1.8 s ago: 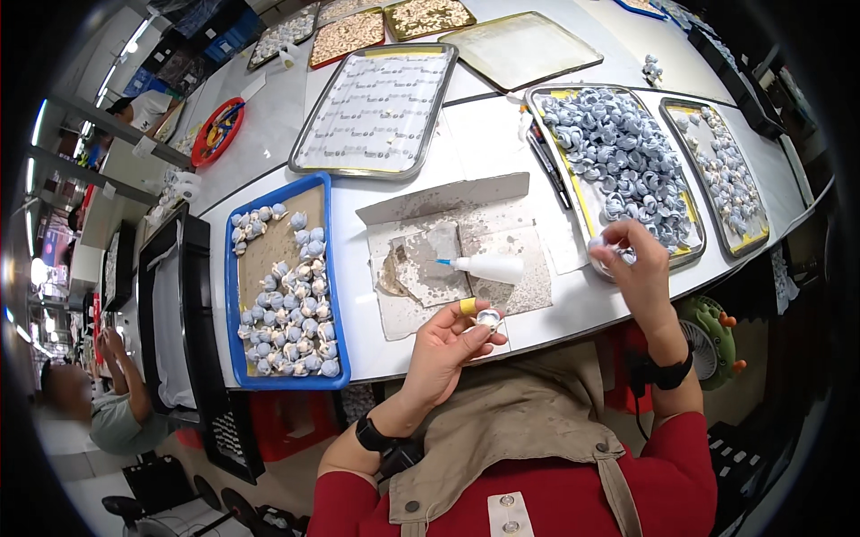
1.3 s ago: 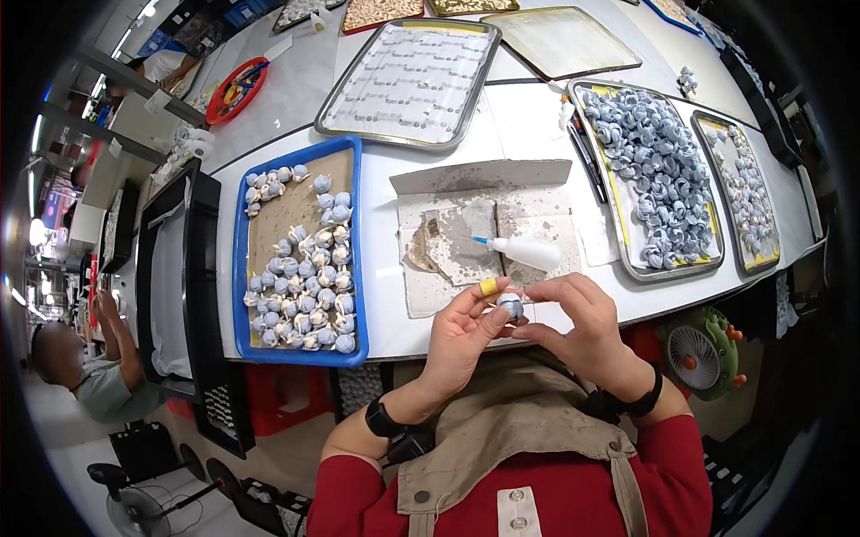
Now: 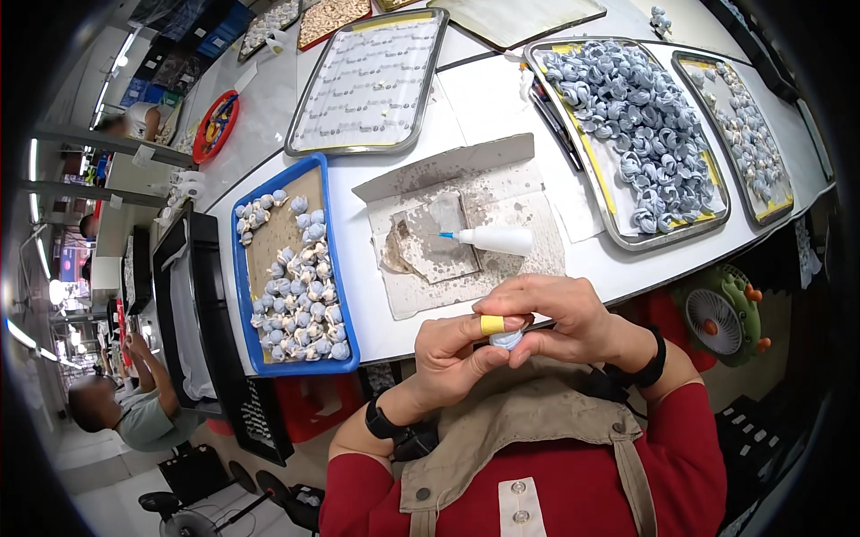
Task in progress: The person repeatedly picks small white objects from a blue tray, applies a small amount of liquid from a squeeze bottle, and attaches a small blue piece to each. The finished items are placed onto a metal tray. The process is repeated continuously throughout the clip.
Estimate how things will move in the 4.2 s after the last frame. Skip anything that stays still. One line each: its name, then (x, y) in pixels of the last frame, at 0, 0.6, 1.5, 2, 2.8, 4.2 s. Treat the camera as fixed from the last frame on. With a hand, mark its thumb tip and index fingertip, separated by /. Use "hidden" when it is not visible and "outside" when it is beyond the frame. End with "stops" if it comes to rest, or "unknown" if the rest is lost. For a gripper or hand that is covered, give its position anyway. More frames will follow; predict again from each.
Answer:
white squeeze bottle with blue nozzle: (496, 239) (496, 239) (496, 239) (546, 250) (540, 306) (507, 227)
small white figurine head: (505, 334) (451, 305) (336, 259) (295, 242) stops
small white figurine head: hidden hidden (288, 199) (476, 291) (472, 302) (471, 312)
small pale blue cap piece: (505, 341) (453, 309) (336, 259) (294, 241) stops
left hand: (505, 355)/(514, 320) (459, 325)/(459, 289) (291, 202)/(286, 189) (479, 302)/(479, 271) (481, 317)/(471, 283) (472, 326)/(474, 292)
right hand: (508, 363)/(486, 303) (487, 340)/(464, 287) (518, 255)/(523, 205) (554, 258)/(561, 244) (540, 309)/(558, 283) (636, 184)/(625, 167)

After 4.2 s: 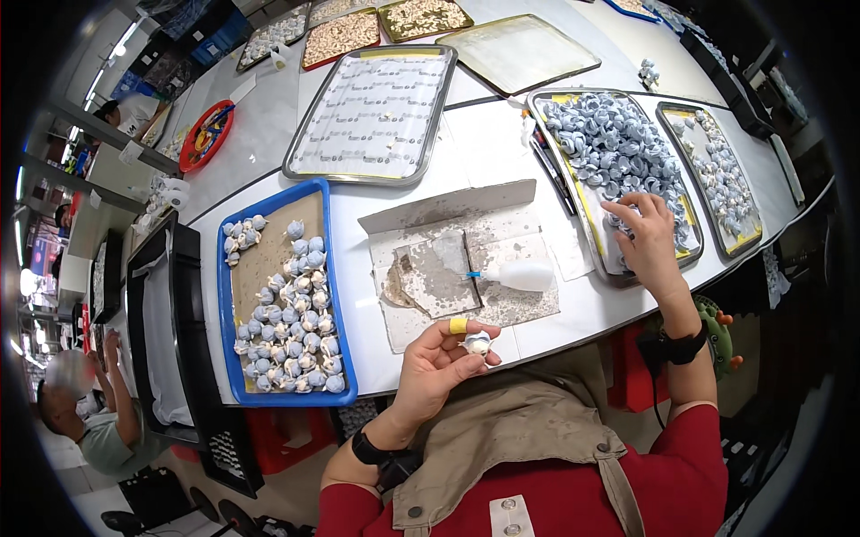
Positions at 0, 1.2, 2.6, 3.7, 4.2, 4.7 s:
small white figurine head: (477, 345) (499, 334) (510, 358) (252, 263) (278, 253) (278, 253)
small white figurine head: hidden hidden hidden hidden (262, 224) (451, 329)
small pale blue cap piece: hidden (513, 328) (509, 362) (253, 264) (278, 253) (278, 253)
left hand: (479, 357)/(479, 326) (507, 357)/(500, 310) (518, 381)/(516, 338) (261, 261)/(252, 250) (264, 232)/(250, 226) (455, 341)/(447, 309)
right hand: (621, 227)/(613, 212) (536, 346)/(520, 330) (512, 383)/(482, 333) (512, 333)/(492, 296) (546, 249)/(538, 240) (526, 286)/(538, 259)

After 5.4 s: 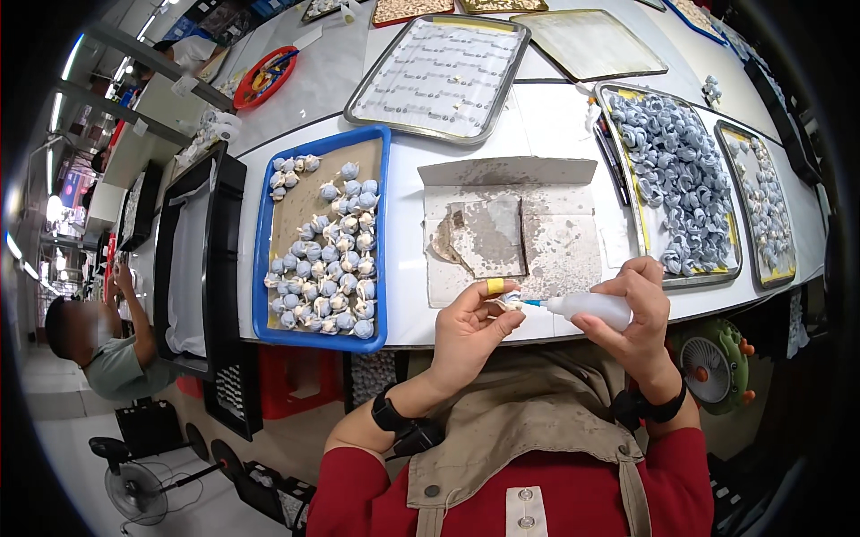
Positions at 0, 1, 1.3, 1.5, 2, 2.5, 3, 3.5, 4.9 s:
white squeeze bottle with blue nozzle: (591, 309) (593, 281) (577, 243) (583, 230) stops
small white figurine head: (509, 301) (500, 297) (508, 322) (522, 321) (542, 312) (545, 314) (531, 299) (538, 301) (560, 328)
small pale blue cap piece: hidden hidden hidden hidden hidden (556, 318) (529, 304) (534, 306) (556, 334)
left hand: (519, 314)/(513, 283) (501, 304)/(496, 282) (493, 311)/(513, 303) (505, 317)/(522, 304) (534, 314)/(543, 294) (544, 331)/(550, 301) (530, 314)/(534, 275) (537, 319)/(539, 283) (557, 341)/(570, 313)
right hand: (579, 318)/(601, 298) (586, 293)/(607, 279) (578, 253)/(590, 245) (650, 217)/(654, 212) (661, 209)/(666, 194) (563, 332)/(541, 296) (548, 328)/(552, 299) (552, 319)/(560, 305) (561, 352)/(553, 307)

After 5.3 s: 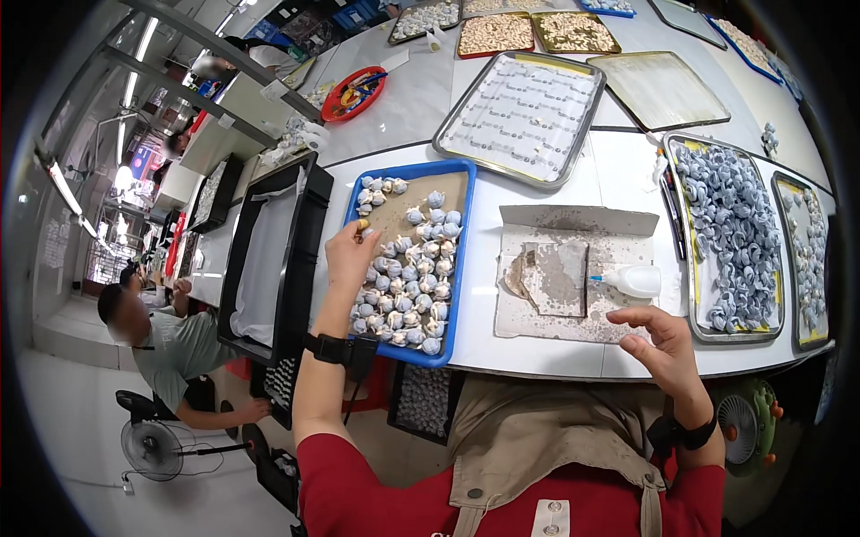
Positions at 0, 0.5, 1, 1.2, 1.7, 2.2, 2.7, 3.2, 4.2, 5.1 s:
white squeeze bottle with blue nozzle: (633, 281) (629, 279) (634, 294) (643, 307) (646, 345) (637, 345) (640, 341) (623, 282) stops
small white figurine head: hidden (363, 193) (561, 318) (581, 325) (572, 328) (567, 331) (564, 326) (567, 349) (598, 334) (606, 344)
small pale blue cap piece: (477, 295) (377, 235) stops
left hand: (379, 232)/(368, 222) (375, 196)/(364, 184) (554, 327)/(558, 296) (579, 337)/(583, 305) (574, 344)/(573, 314) (570, 346)/(569, 315) (564, 338)/(564, 312) (551, 346)/(573, 331) (588, 335)/(599, 317) (595, 364)/(605, 331)
right hand: (623, 340)/(617, 316) (648, 289)/(651, 273) (633, 306)/(649, 283) (637, 319)/(654, 305) (636, 353)/(659, 336) (626, 352)/(652, 339) (631, 348)/(655, 334) (650, 290)/(660, 281) (594, 352)/(605, 326) (607, 360)/(619, 327)

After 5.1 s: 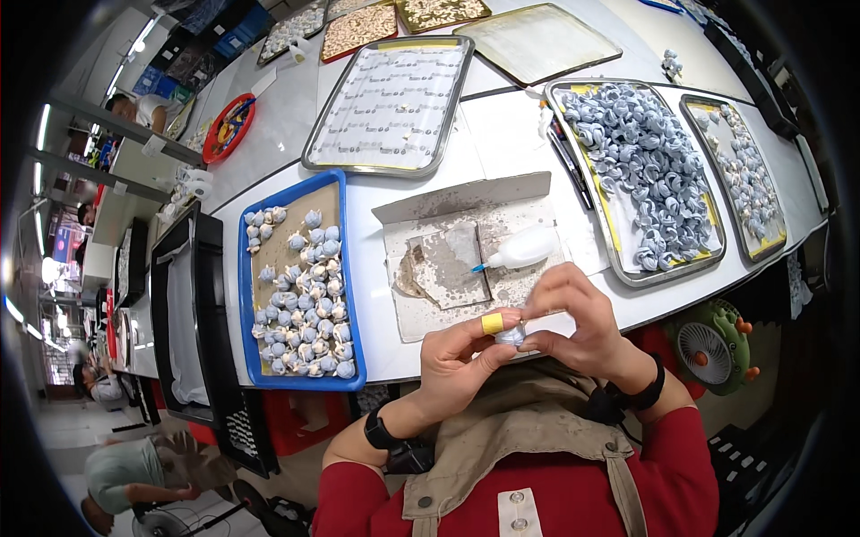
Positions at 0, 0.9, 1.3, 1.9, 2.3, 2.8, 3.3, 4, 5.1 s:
white squeeze bottle with blue nozzle: (520, 251) (520, 251) (520, 251) (531, 256) (555, 294) (535, 326) (539, 320) (521, 248) (521, 248)
small white figurine head: (509, 333) (522, 351) (254, 298) (257, 307) (257, 307) (257, 307) (257, 307) hidden hidden
small white figurine head: hidden hidden hidden (315, 270) (464, 320) (461, 330) (457, 330) (459, 349) (496, 316)
small pale blue cap piece: (509, 338) (527, 352) hidden hidden hidden hidden hidden hidden hidden
left hand: (510, 352)/(511, 314) (523, 369)/(529, 339) (272, 286)/(257, 284) (320, 274)/(318, 251) (479, 332)/(474, 302) (478, 341)/(472, 308) (472, 338)/(469, 308) (450, 357)/(467, 324) (508, 335)/(503, 294)
right hand: (521, 345)/(523, 308) (524, 370)/(505, 321) (524, 322)/(513, 277) (538, 270)/(545, 235) (551, 303)/(569, 278) (527, 334)/(553, 309) (530, 328)/(557, 306) (584, 230)/(602, 224) (586, 264)/(581, 254)

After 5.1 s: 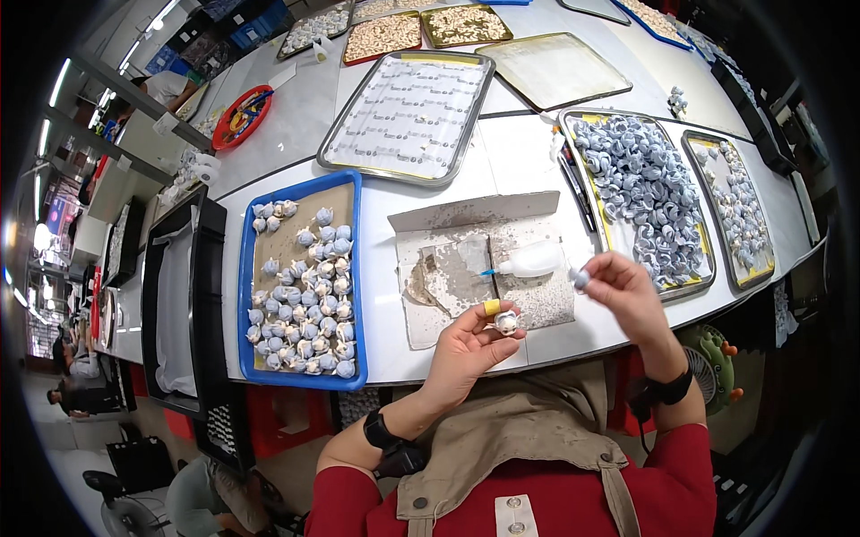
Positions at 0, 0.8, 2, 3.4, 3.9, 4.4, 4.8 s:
white squeeze bottle with blue nozzle: (529, 262) (529, 262) (529, 262) (551, 283) (567, 334) (564, 333) (565, 321)
small white figurine head: (507, 322) (510, 325) (493, 353) (284, 261) stops
small pale blue cap piece: (580, 278) (510, 328) (494, 356) (284, 261) stops
left hand: (512, 343)/(509, 304) (513, 343)/(511, 307) (490, 350)/(494, 321) (486, 329)/(493, 305) (495, 345)/(488, 314) (490, 345)/(482, 317) (481, 338)/(476, 315)
right hand: (588, 282)/(584, 272) (523, 338)/(528, 328) (511, 363)/(493, 316) (549, 299)/(559, 276) (554, 342)/(581, 321) (550, 339)/(578, 324) (554, 325)/(576, 307)

